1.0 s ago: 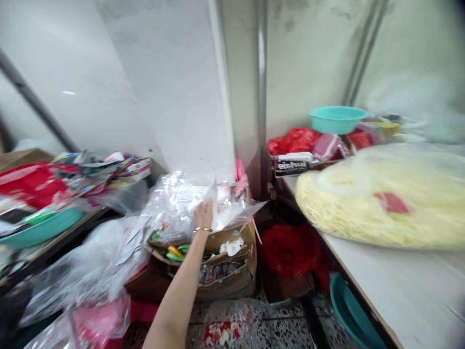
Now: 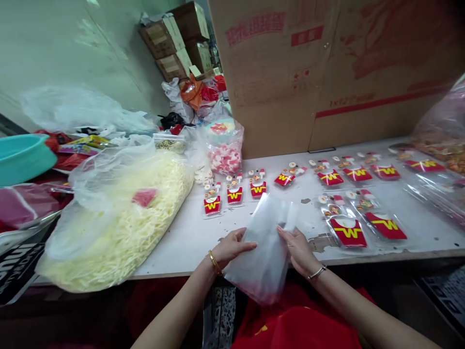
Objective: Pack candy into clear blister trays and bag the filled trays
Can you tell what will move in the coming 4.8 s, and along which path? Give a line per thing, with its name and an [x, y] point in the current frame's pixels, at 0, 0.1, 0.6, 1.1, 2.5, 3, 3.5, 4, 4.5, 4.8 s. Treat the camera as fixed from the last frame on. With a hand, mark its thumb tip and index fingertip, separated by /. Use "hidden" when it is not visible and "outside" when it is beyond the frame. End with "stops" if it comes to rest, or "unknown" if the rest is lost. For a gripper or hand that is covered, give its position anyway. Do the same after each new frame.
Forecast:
stack of clear plastic bags: [263, 247] [265, 239] [247, 226] [241, 217] stops
blister tray of red fries-shaped candy: [343, 222] [343, 222] [343, 222] [342, 226] [303, 234] [296, 239] [294, 239] [293, 237] [288, 238] [286, 234]
left hand: [255, 241]/[256, 236] [257, 240]/[255, 238] [236, 227]/[235, 225] [268, 225]/[264, 215] [264, 228]/[263, 231] [268, 228]/[266, 232] [264, 231]/[267, 230] [265, 229]/[266, 228] [256, 237]/[257, 230] [258, 246]/[257, 254]
right hand: [277, 227]/[274, 224] [282, 225]/[284, 215] [268, 248]/[261, 235] [327, 235]/[329, 227] [296, 252]/[281, 224] [288, 259]/[272, 224] [286, 260]/[271, 227] [285, 258]/[271, 226] [279, 258]/[269, 227] [272, 249]/[268, 221]

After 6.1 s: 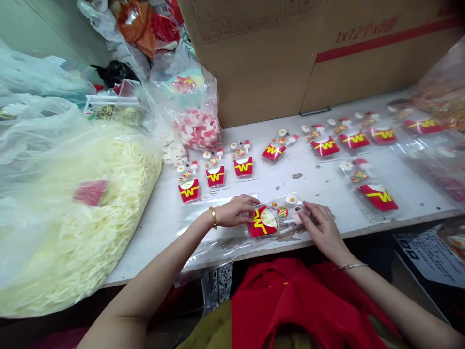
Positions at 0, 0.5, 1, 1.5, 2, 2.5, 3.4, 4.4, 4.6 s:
blister tray of red fries-shaped candy: [275, 217] [263, 240] [347, 208] [423, 186] [424, 182] [421, 195] stops
clear plastic sleeve bag: [236, 238] [256, 253] [354, 221] [427, 190] [428, 186] [421, 198] stops
blister tray of red fries-shaped candy: [370, 187] [370, 187] [370, 187] [371, 180] [355, 184] [328, 212] [292, 229] [290, 228] [295, 228]
clear plastic sleeve bag: hidden hidden hidden hidden hidden hidden [228, 223] [232, 237] [234, 267]
left hand: [255, 222]/[253, 221] [292, 200]/[287, 203] [312, 159]/[303, 151] [382, 217]/[385, 208] [360, 209]/[356, 209] [293, 221]/[293, 213] [258, 220]/[256, 225] [266, 246]/[265, 252] [281, 245]/[277, 239]
right hand: [303, 214]/[303, 202] [288, 211]/[288, 213] [357, 173]/[341, 173] [427, 155]/[419, 165] [395, 192]/[368, 169] [323, 231]/[305, 203] [285, 252]/[266, 211] [271, 242]/[265, 207] [281, 251]/[268, 210]

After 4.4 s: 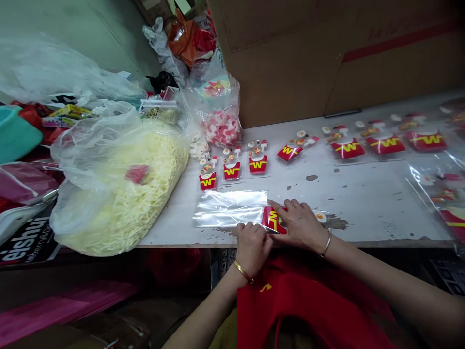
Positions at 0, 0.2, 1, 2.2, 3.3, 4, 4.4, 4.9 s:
blister tray of red fries-shaped candy: [289, 220] [293, 220] [282, 226] outside [432, 197] stops
clear plastic sleeve bag: [232, 215] [230, 237] [273, 239] outside [430, 200] stops
blister tray of red fries-shaped candy: [295, 148] [295, 148] [295, 148] [299, 158] [291, 219] [284, 224] [283, 221] [292, 219]
clear plastic sleeve bag: hidden hidden hidden hidden [231, 208] [228, 199] [231, 203] [234, 201]
left hand: [268, 236]/[266, 242] [282, 237]/[279, 232] [305, 205]/[301, 206] [295, 179]/[299, 174] [251, 204]/[250, 209] [255, 219]/[259, 205] [252, 227]/[251, 235] [262, 229]/[263, 237]
right hand: [273, 234]/[272, 201] [281, 244]/[274, 203] [305, 216]/[303, 207] [456, 185]/[463, 172] [290, 237]/[273, 203] [283, 245]/[265, 211] [276, 236]/[267, 203] [283, 232]/[275, 202]

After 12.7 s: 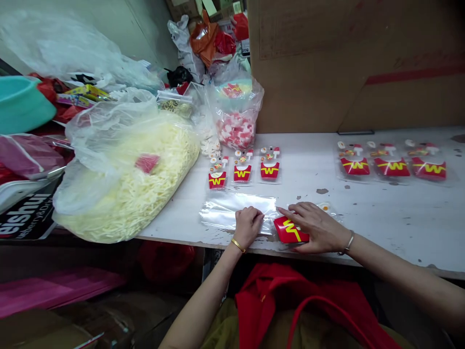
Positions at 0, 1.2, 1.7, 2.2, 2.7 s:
blister tray of red fries-shaped candy: [302, 227] [292, 226] [292, 220] [296, 222] [278, 237]
clear plastic sleeve bag: [238, 206] [240, 213] [239, 218] [249, 224] [265, 250]
left hand: [262, 216]/[262, 219] [262, 235]/[259, 241] [277, 224]/[279, 217] [276, 224]/[276, 220] [316, 210]/[310, 211]
right hand: [296, 248]/[281, 211] [273, 237]/[273, 208] [289, 232]/[284, 212] [316, 221]/[328, 205] [312, 220]/[306, 214]

